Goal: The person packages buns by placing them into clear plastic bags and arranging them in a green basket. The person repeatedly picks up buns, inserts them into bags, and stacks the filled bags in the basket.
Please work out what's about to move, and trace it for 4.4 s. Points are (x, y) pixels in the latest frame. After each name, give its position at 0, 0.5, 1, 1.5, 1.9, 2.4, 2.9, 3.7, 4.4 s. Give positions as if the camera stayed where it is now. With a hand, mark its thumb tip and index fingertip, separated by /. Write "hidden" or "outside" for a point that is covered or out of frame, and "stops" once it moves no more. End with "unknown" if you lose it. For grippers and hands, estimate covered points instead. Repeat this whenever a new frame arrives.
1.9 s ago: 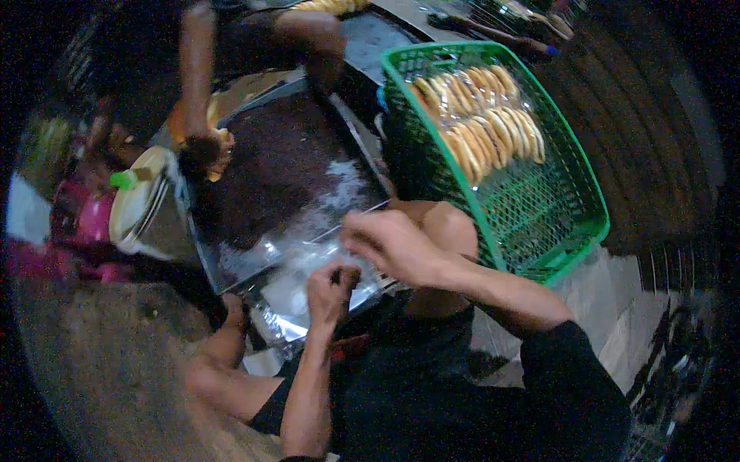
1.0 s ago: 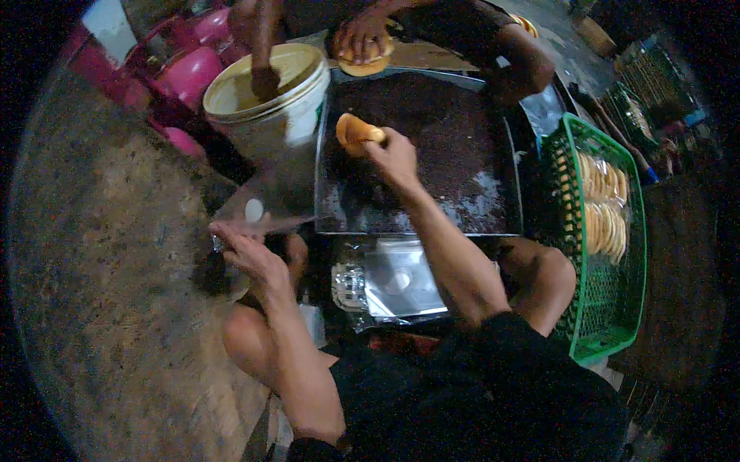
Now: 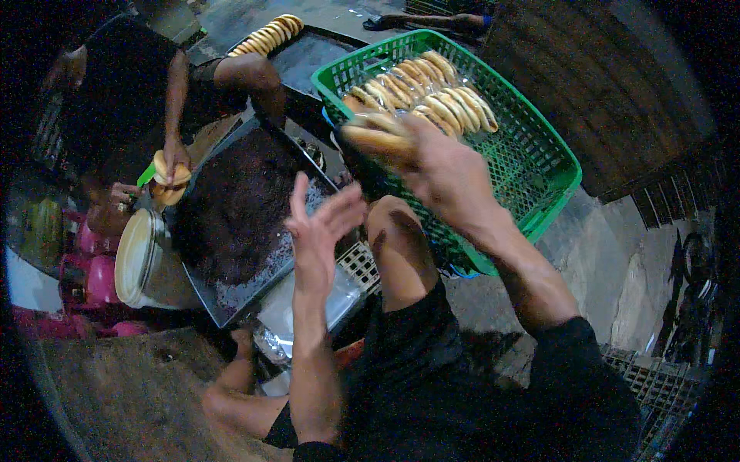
golden filled bun: (379, 137) (442, 198) stops
clear plastic bag: (379, 137) (442, 198) stops
golden filled bun: hidden hidden (183, 180) (183, 180) (220, 241) (207, 251) (453, 167) hidden hidden
clear plastic bag: hidden (311, 293) (264, 242) (188, 325) (195, 291) (220, 250) (455, 165) hidden hidden
clear plastic bag: hidden hidden hidden hidden hidden hidden hidden (275, 254) (206, 271)
left hand: (289, 214)/(306, 175) (325, 296)/(324, 308) (220, 260)/(238, 253) (180, 347)/(192, 330) (171, 330)/(185, 314) (212, 283)/(226, 260) (333, 276)/(326, 290) (282, 258)/(316, 261) (179, 298)/(194, 292)
right hand: (409, 168)/(406, 120) (329, 237)/(325, 198) (300, 238)/(306, 238) (214, 273)/(205, 238) (255, 207)/(258, 200) (248, 266)/(237, 223) (460, 182)/(463, 144) (318, 221)/(315, 227) (250, 241)/(254, 230)

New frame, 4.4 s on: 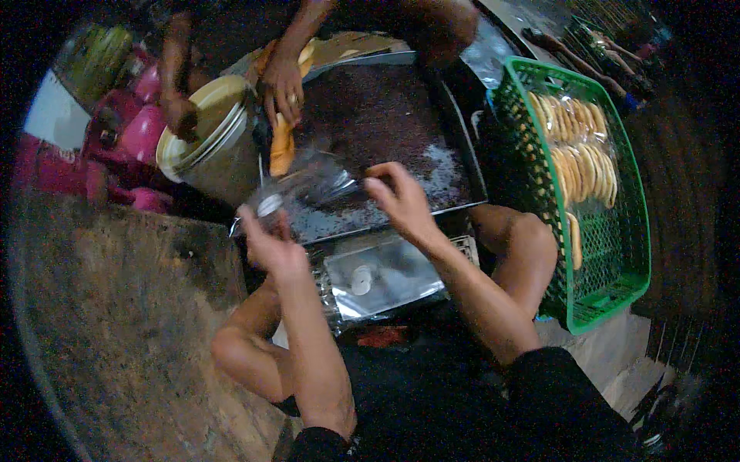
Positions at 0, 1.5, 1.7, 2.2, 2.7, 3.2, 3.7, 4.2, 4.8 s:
golden filled bun: (281, 146) (615, 204) (593, 247) (596, 261) hidden hidden hidden hidden hidden
clear plastic bag: (295, 191) (619, 208) (594, 248) (596, 261) hidden hidden hidden hidden hidden
golden filled bun: hidden hidden hidden (336, 114) (336, 114) (276, 136) (357, 193) (509, 182) hidden
clear plastic bag: hidden hidden hidden (401, 232) (196, 235) (242, 221) (340, 190) (487, 163) hidden
left hand: (240, 207)/(260, 206) (503, 231)/(492, 209) (420, 273)/(392, 270) (388, 236)/(404, 243) (200, 263)/(221, 244) (197, 259)/(218, 233) (294, 214)/(306, 185) (449, 172)/(438, 148) (408, 274)/(395, 283)
right hand: (367, 182)/(372, 172) (588, 219)/(606, 189) (587, 232)/(601, 213) (457, 223)/(457, 226) (328, 163)/(357, 119) (282, 140)/(303, 128) (389, 170)/(391, 141) (506, 212)/(517, 165) (474, 253)/(476, 205)

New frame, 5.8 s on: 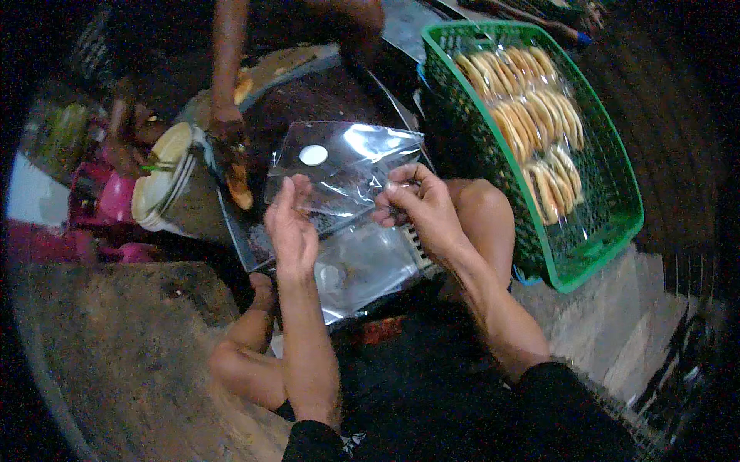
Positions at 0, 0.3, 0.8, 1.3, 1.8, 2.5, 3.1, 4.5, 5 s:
golden filled bun: (238, 185) (238, 185) (262, 169) (310, 199) (559, 120) hidden hidden hidden hidden
clear plastic bag: (345, 167) (207, 237) (220, 227) (316, 190) (537, 113) hidden hidden hidden hidden
golden filled bun: hidden hidden hidden hidden hidden (241, 155) (241, 155) (579, 128) hidden
clear plastic bag: hidden hidden hidden hidden hidden (351, 211) (187, 271) (578, 128) hidden
left hand: (281, 181)/(297, 179) (171, 265)/(186, 254) (186, 276)/(196, 254) (287, 202)/(291, 184) (431, 226)/(423, 207) (361, 235)/(374, 246) (184, 294)/(195, 269) (402, 239)/(381, 240) (384, 243)/(383, 256)
right hand: (390, 186)/(386, 191) (281, 191)/(290, 177) (304, 149)/(310, 133) (349, 170)/(357, 134) (546, 149)/(559, 114) (408, 210)/(412, 209) (245, 203)/(253, 161) (589, 157)/(598, 134) (399, 248)/(393, 220)

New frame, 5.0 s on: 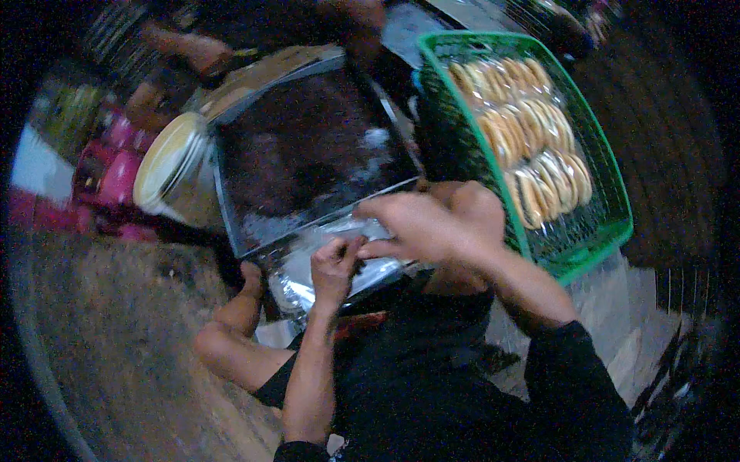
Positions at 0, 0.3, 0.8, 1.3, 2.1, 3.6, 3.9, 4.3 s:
clear plastic bag: (335, 243) (313, 192) (167, 232) (179, 220) (176, 213) (200, 236) (231, 212) (266, 143)
left hand: (359, 239)/(358, 253) (277, 209)/(295, 206) (149, 236)/(168, 233) (148, 222)/(161, 218) (145, 240)/(158, 238) (151, 249)/(165, 239) (192, 229)/(203, 216) (217, 169)/(228, 158)
right hand: (369, 241)/(365, 215) (361, 184)/(363, 187) (308, 100)/(330, 83) (313, 94)/(315, 94) (296, 156)/(305, 126) (323, 199)/(332, 183) (300, 171)/(324, 159) (322, 110)/(310, 128)

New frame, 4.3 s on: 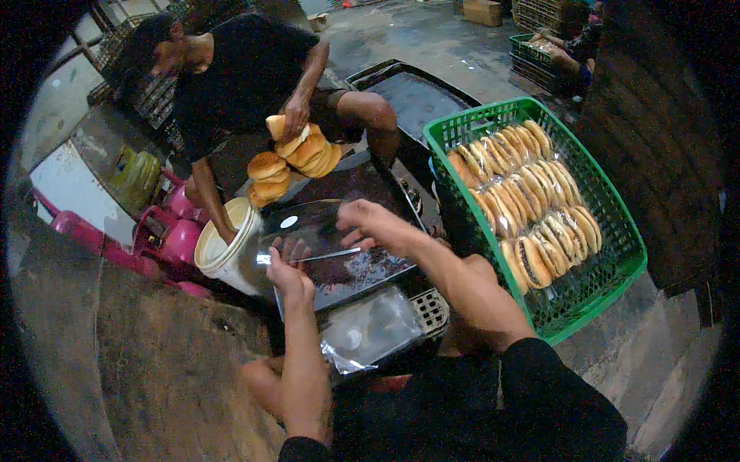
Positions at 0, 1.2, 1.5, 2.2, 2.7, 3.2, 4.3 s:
clear plastic bag: (306, 231) (216, 272) (231, 255) (222, 277) (225, 289) (230, 289) (286, 253)
golden filled bun: hidden hidden hidden (311, 219) (311, 219) (321, 218) (287, 249)
left hand: (269, 247)/(278, 240) (191, 290)/(209, 280) (206, 284)/(213, 272) (199, 301)/(212, 291) (191, 311)/(205, 298) (193, 309)/(207, 296) (267, 272)/(277, 258)
right hand: (345, 208)/(340, 220) (313, 219)/(315, 202) (389, 223)/(396, 208) (385, 243)/(390, 224) (301, 263)/(327, 225) (326, 230)/(336, 215) (297, 257)/(310, 229)

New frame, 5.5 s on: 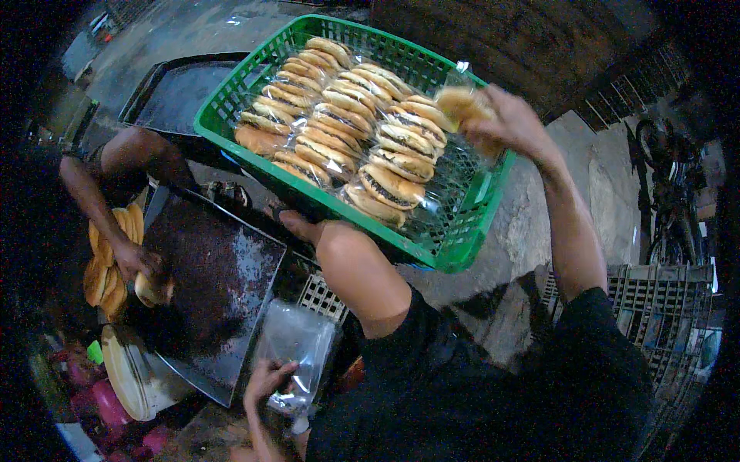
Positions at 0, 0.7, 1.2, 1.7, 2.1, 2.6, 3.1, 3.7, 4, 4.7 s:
golden filled bun: (151, 289) (151, 289) (151, 289) (202, 314) (198, 313) (200, 278) (170, 311) (185, 303) (187, 319) (219, 300)
clear plastic bag: (291, 356) (278, 366) (185, 375) (143, 428) (161, 433) (164, 388) (141, 382) (151, 373) (181, 346) (217, 321)
left hand: (295, 361)/(288, 376) (257, 358)/(254, 368) (157, 409)/(151, 388) (158, 437)/(158, 421) (163, 438)/(166, 428) (165, 418)/(167, 396) (125, 430)/(132, 414) (145, 434)/(134, 414) (167, 415)/(157, 377) (176, 371)/(165, 339)
right hand: (470, 129)/(473, 100) (241, 319)/(226, 287) (209, 384)/(218, 379) (191, 357)/(164, 312) (208, 329)/(207, 291) (216, 272)/(202, 264) (174, 284)/(172, 239) (186, 272)/(180, 246) (194, 307)/(188, 265) (220, 377)/(183, 364)

